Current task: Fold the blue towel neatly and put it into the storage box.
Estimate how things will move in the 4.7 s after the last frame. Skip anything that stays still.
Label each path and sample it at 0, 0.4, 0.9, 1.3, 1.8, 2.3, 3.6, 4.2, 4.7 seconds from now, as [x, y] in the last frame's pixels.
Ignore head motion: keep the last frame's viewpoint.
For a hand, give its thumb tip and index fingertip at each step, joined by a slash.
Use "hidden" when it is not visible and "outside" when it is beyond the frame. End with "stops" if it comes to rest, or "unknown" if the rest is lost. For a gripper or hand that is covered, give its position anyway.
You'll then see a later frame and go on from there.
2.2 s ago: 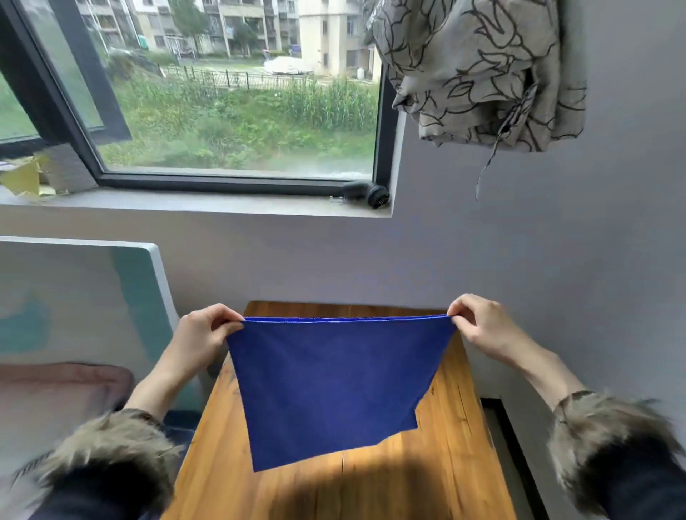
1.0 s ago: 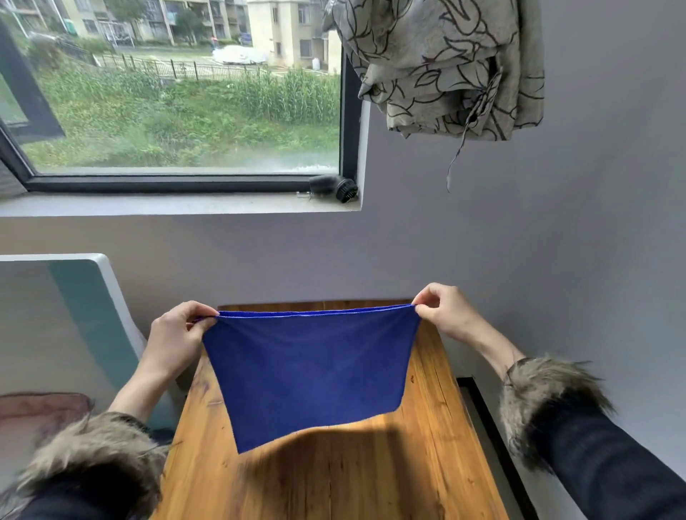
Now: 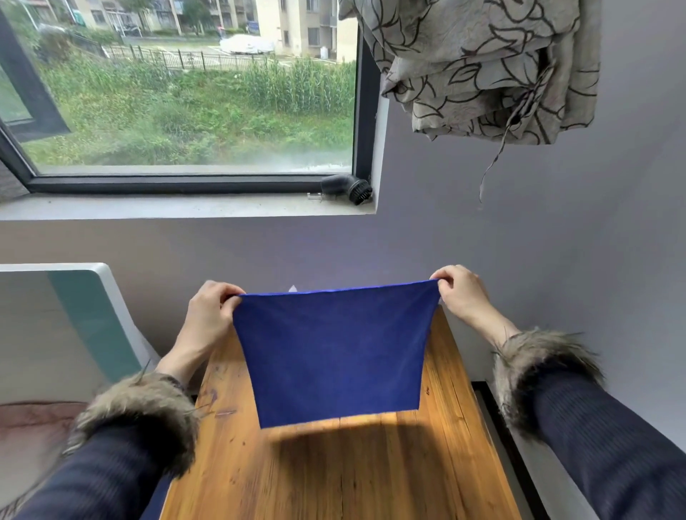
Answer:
blue towel: [338, 354] [346, 362] [348, 491] [348, 469] [347, 468] [345, 464] [349, 465] [364, 457] [394, 462]
left hand: [234, 298]/[242, 297] [244, 375]/[251, 375] [251, 495]/[253, 498] [272, 425]/[271, 426] [277, 415]/[275, 416] [308, 485]/[305, 455] [275, 462]/[271, 466] [321, 437]/[316, 429] [426, 453]/[416, 441]
right hand: [445, 280]/[431, 280] [456, 350]/[442, 348] [459, 488]/[448, 491] [434, 425]/[430, 422] [422, 415]/[420, 417] [394, 477]/[397, 448] [326, 469]/[333, 441] [370, 453]/[373, 428] [450, 489]/[440, 487]

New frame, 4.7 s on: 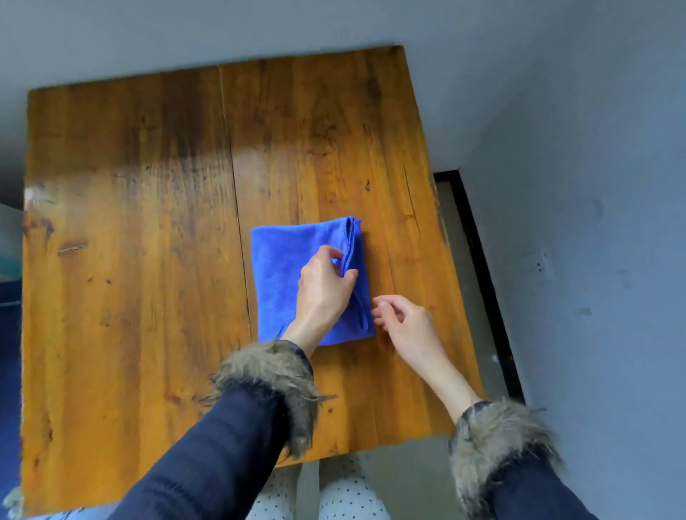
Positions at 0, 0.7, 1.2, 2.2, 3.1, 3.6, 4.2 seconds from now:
blue towel: [309, 282] [312, 284] [311, 282] [311, 282] outside outside outside
left hand: [353, 266]/[342, 253] [308, 289]/[314, 257] [313, 270]/[310, 239] [264, 284]/[255, 286] outside outside outside
right hand: [381, 302]/[370, 300] [347, 276]/[365, 255] [335, 267]/[337, 237] [350, 263]/[369, 268] [58, 515]/[55, 511] outside outside

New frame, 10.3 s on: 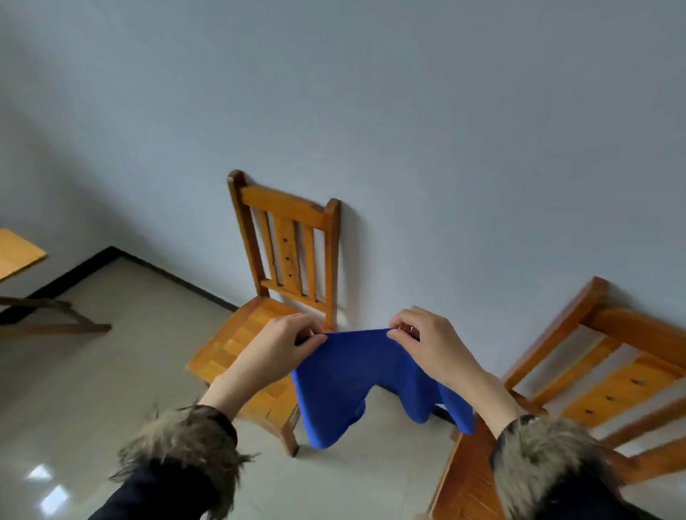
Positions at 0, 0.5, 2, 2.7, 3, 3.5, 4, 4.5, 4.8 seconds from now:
blue towel: [367, 373] [46, 416] outside outside outside outside outside outside outside
left hand: [327, 334]/[327, 340] outside outside outside outside outside outside outside outside
right hand: [390, 328]/[390, 335] [56, 306]/[57, 317] outside outside outside outside outside stops

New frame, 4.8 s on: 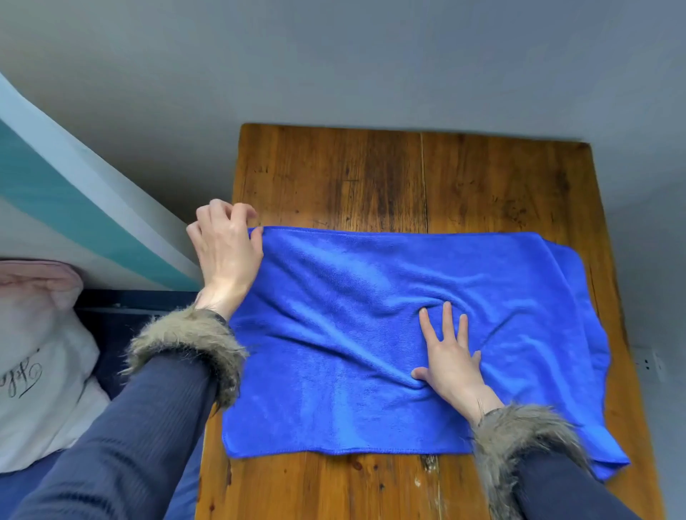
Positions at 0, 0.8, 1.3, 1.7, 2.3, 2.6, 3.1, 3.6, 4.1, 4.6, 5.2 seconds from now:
blue towel: [413, 343] [409, 349] [409, 349] [409, 349] [450, 353] [461, 360] [443, 357] [454, 357] [428, 357] [345, 356] [336, 342]
left hand: [252, 228]/[244, 214] [309, 409]/[285, 354] [325, 398]/[305, 333] [468, 404]/[457, 348] [529, 410]/[534, 336] [528, 399]/[531, 339] [586, 318]/[579, 297] [564, 290]/[574, 300] [505, 254]/[513, 258] [301, 246]/[308, 243] [239, 373]/[229, 364]
right hand: [414, 369]/[425, 308] [366, 386]/[382, 331] [375, 391]/[385, 358] [560, 360]/[559, 343] [632, 334]/[635, 343] [643, 323]/[638, 309] [608, 393]/[611, 382] [625, 433]/[628, 431] [565, 407]/[567, 408] [302, 425]/[304, 422] [287, 345]/[288, 310]

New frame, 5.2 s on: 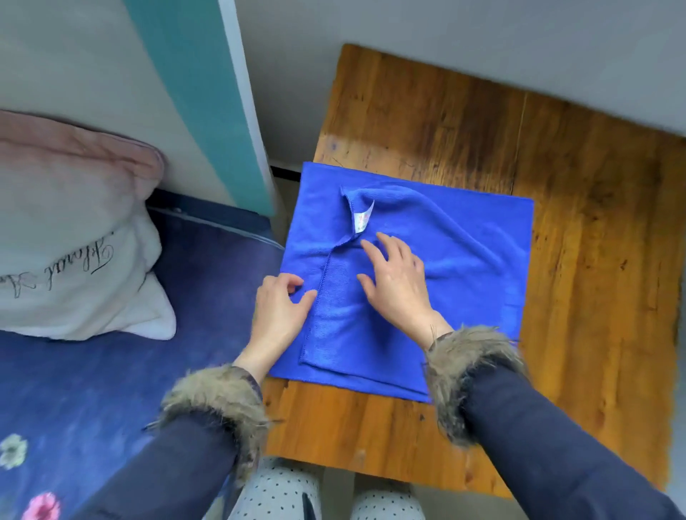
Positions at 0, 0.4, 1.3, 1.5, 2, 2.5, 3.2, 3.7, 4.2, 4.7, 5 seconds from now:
blue towel: [399, 284] [403, 284] [396, 355] [397, 353] [397, 345] [403, 345] [433, 371] [489, 382] [518, 369] [575, 341] [649, 286]
left hand: [312, 291]/[301, 281] [349, 332]/[324, 266] [323, 271]/[318, 254] [323, 266]/[317, 260] [320, 266]/[319, 265] [320, 254]/[324, 257] [313, 230]/[328, 245] [387, 253]/[417, 278] [397, 231]/[426, 256] [425, 178]/[469, 189] [456, 154]/[532, 168]
right hand: [362, 275]/[366, 242] [365, 288]/[385, 234] [500, 275]/[483, 254] [479, 274]/[475, 270] [479, 257]/[483, 257] [487, 246]/[494, 254] [634, 366]/[625, 372] outside outside outside outside

